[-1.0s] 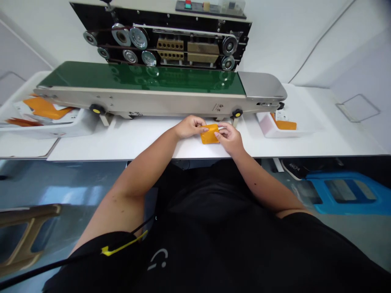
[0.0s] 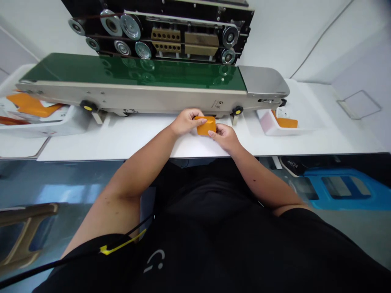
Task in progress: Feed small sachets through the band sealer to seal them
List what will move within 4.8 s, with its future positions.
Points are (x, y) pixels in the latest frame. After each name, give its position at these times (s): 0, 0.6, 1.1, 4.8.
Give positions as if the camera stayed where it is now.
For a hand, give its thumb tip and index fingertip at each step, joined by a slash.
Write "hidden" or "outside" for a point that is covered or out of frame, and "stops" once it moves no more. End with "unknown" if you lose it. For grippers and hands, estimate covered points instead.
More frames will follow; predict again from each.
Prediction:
orange sachet: (206, 125) (233, 71) (243, 49) (87, 41)
left hand: (209, 122)/(201, 123) (199, 110)/(206, 123) (201, 114)/(204, 125) (202, 116)/(199, 123)
right hand: (208, 130)/(210, 131) (239, 82)/(240, 93) (249, 64)/(247, 59) (264, 100)/(266, 94)

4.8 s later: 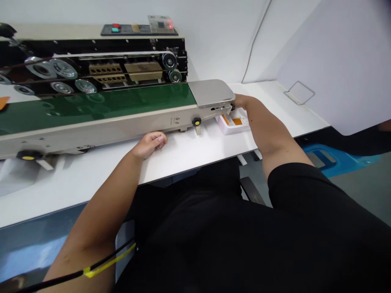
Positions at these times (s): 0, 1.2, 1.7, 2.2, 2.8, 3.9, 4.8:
white printed sachet: hidden hidden hidden hidden (236, 91) (178, 149) (183, 150)
left hand: (164, 138)/(165, 143) (170, 139)/(166, 144) (170, 140)/(167, 145) (170, 141)/(167, 145) (173, 142)/(169, 145) (176, 147)/(173, 148) (174, 143)/(173, 147)

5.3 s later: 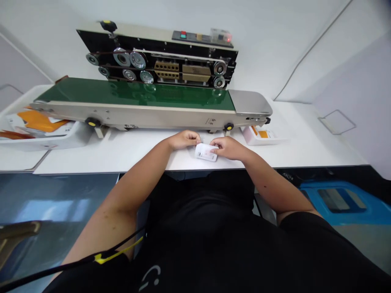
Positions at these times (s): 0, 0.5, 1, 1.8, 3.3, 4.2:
white printed sachet: (206, 152) (220, 95) (222, 81) (188, 79) stops
white printed sachet: hidden (205, 150) (205, 150) (203, 151) (209, 144) (222, 106)
right hand: (212, 151)/(210, 150) (229, 96)/(228, 94) (227, 89)/(229, 82) (208, 161)/(197, 147) (212, 146)/(213, 137) (230, 98)/(232, 98)

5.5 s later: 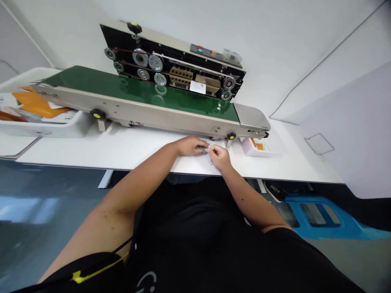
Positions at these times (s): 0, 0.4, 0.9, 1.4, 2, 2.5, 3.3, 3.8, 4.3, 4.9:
white printed sachet: (209, 150) (207, 140) (206, 149) (212, 124) (220, 92) stops
white printed sachet: hidden hidden hidden (214, 154) (214, 154) (213, 157) (214, 147) (212, 149) (206, 151) (204, 156)
white printed sachet: hidden hidden hidden hidden hidden hidden (228, 149) (226, 150) (225, 151) (216, 155)
left hand: (204, 154)/(209, 151) (205, 131)/(203, 133) (206, 139)/(202, 141) (206, 145)/(200, 146) (205, 145)/(200, 146) (206, 146)/(201, 147) (206, 147)/(206, 142) (208, 147)/(209, 143) (206, 145)/(204, 144) (208, 151)/(209, 152)
right hand: (208, 150)/(210, 156) (210, 149)/(212, 139) (213, 147)/(211, 147) unknown

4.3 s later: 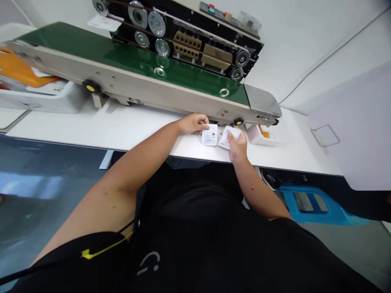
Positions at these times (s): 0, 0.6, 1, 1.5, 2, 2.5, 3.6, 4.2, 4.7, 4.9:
white printed sachet: (229, 137) (220, 140) (220, 140) (218, 140) (217, 140) (218, 139) (211, 146) stops
left hand: (210, 130)/(207, 129) (212, 136)/(212, 137) (207, 135)/(211, 136) (208, 137)/(210, 138) (205, 135)/(209, 136) (209, 133)/(209, 134) (213, 138)/(208, 138) stops
right hand: (228, 132)/(231, 130) (216, 139)/(218, 135) (218, 137)/(220, 134) (217, 139)/(217, 135) (217, 139)/(216, 135) (218, 137)/(217, 133) (219, 141)/(218, 143) (220, 144)/(219, 150) (219, 143)/(218, 146) (219, 143)/(217, 146)

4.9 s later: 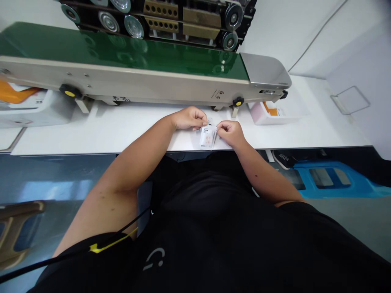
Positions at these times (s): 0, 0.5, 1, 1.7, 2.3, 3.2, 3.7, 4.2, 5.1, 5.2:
white printed sachet: (208, 136) (208, 136) (209, 134) (207, 133) (215, 138) (215, 142) (216, 140) stops
left hand: (209, 128)/(204, 129) (209, 127)/(205, 128) (209, 125)/(203, 126) (211, 124)/(204, 125) (211, 122)/(207, 125) (199, 137)/(204, 138) (202, 135)/(205, 137) (205, 134)/(205, 136) (209, 132)/(200, 135) (210, 131)/(199, 135)
right hand: (218, 131)/(217, 134) (219, 132)/(217, 134) (221, 130)/(219, 133) (218, 129)/(217, 130) (212, 131)/(211, 130) (208, 134)/(212, 134) (208, 131)/(212, 132) stops

